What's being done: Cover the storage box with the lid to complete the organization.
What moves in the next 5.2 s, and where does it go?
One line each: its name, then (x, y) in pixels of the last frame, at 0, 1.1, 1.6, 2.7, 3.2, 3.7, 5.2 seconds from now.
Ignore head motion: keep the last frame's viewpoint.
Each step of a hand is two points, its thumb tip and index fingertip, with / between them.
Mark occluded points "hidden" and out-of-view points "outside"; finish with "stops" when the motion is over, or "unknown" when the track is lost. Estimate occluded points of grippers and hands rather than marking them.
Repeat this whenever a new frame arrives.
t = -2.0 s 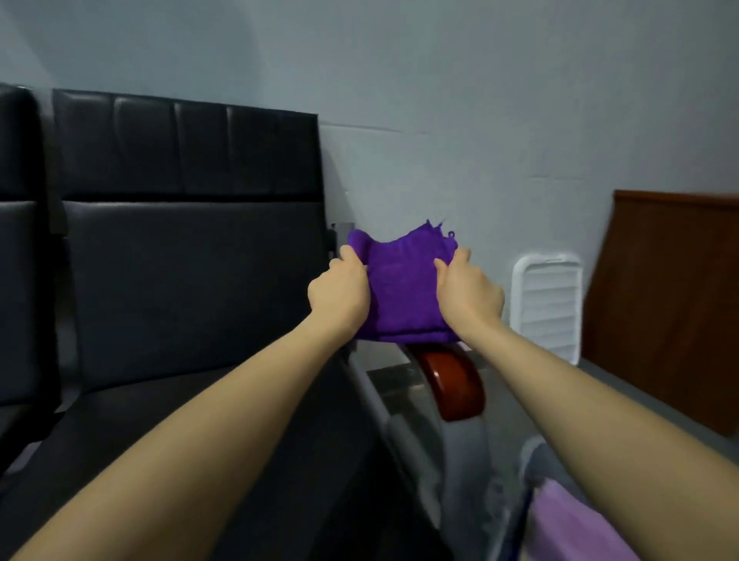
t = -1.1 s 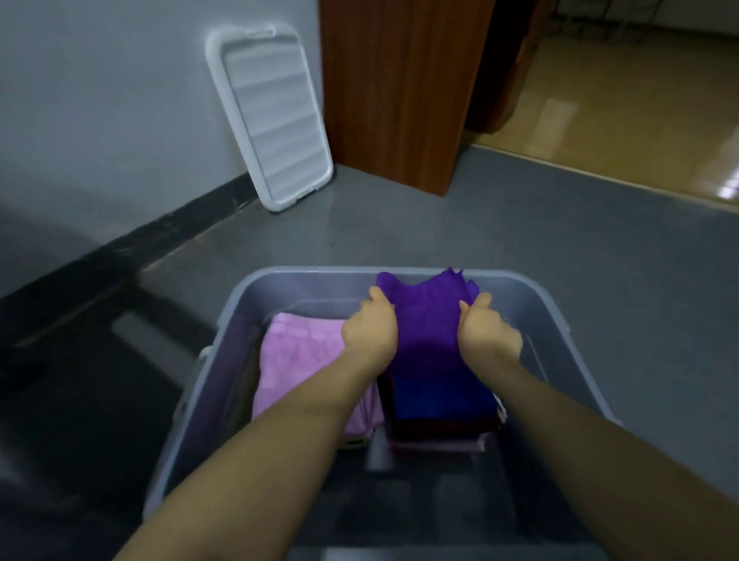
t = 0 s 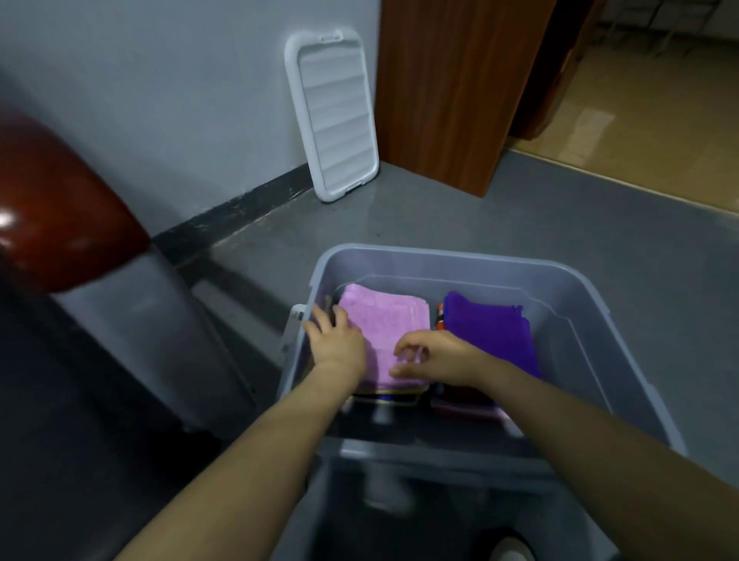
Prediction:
gray plastic storage box: (468, 376) (468, 366) (425, 277) (341, 211) (330, 204) (320, 205) (273, 171)
left hand: (349, 333)/(348, 313) (310, 323)/(308, 300) (309, 283)/(306, 266) (315, 257)/(300, 263) (309, 249)/(299, 260) (304, 244)/(299, 240) (290, 13)/(286, 26)
right hand: (388, 372)/(394, 357) (362, 423)/(374, 408) (386, 328)/(383, 317) (325, 255)/(315, 252) (323, 242)/(319, 240) (325, 235)/(319, 233) (315, 10)/(308, 11)

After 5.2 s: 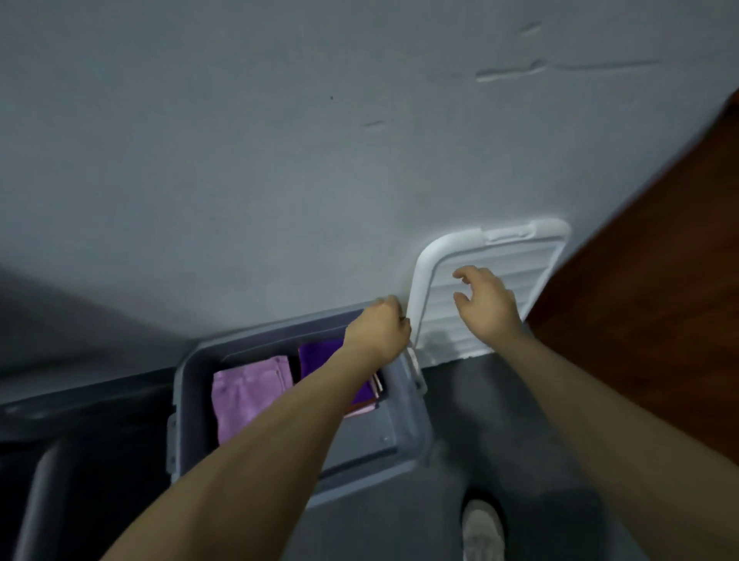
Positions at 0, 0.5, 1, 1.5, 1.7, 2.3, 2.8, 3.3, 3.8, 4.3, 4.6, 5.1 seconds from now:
white ribbed box lid: (483, 295) (478, 287) (496, 299) (551, 282) (595, 296) (613, 341) (419, 324) (313, 423) (319, 414) (316, 431) (307, 420) (307, 420)
left hand: (401, 316)/(393, 316) (453, 259)/(434, 237) (474, 275)/(466, 254) (554, 283)/(530, 259) (620, 295)/(575, 259) (655, 245)/(576, 192) (354, 352)/(281, 357) (191, 518)/(161, 545) (182, 496)/(171, 504) (213, 485)/(204, 474) (330, 427)/(329, 409) (396, 406)/(382, 387)
right hand: (457, 295)/(454, 277) (479, 255)/(471, 225) (517, 279)/(503, 267) (581, 281)/(565, 266) (637, 277)/(614, 253) (634, 327)/(684, 213) (381, 515)/(390, 439) (296, 552)/(273, 533) (244, 526)/(222, 494) (258, 489)/(261, 476) (380, 400)/(383, 384) (396, 374)/(419, 371)

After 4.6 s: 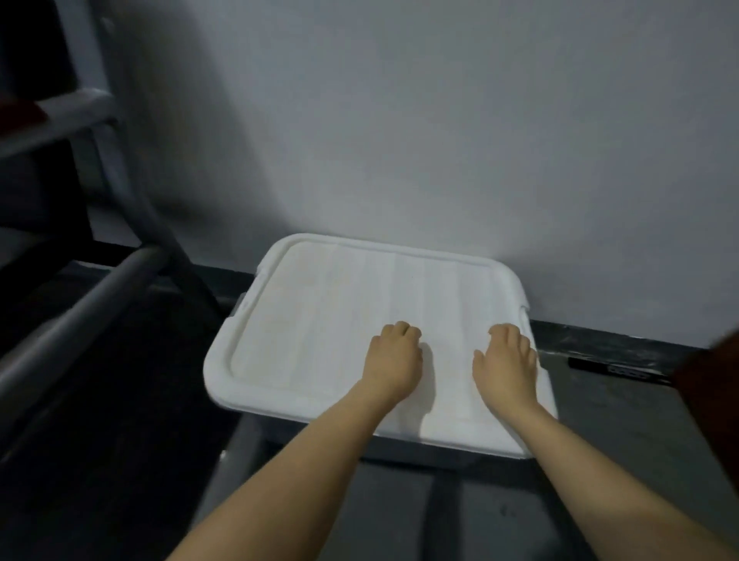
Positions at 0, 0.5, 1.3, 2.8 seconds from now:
left hand: (415, 343)/(418, 329) (503, 369)/(486, 346) (497, 370)/(484, 346) (264, 297)/(238, 289)
right hand: (484, 351)/(492, 335) (510, 337)/(533, 360) (526, 348)/(535, 352) (286, 298)/(291, 279)

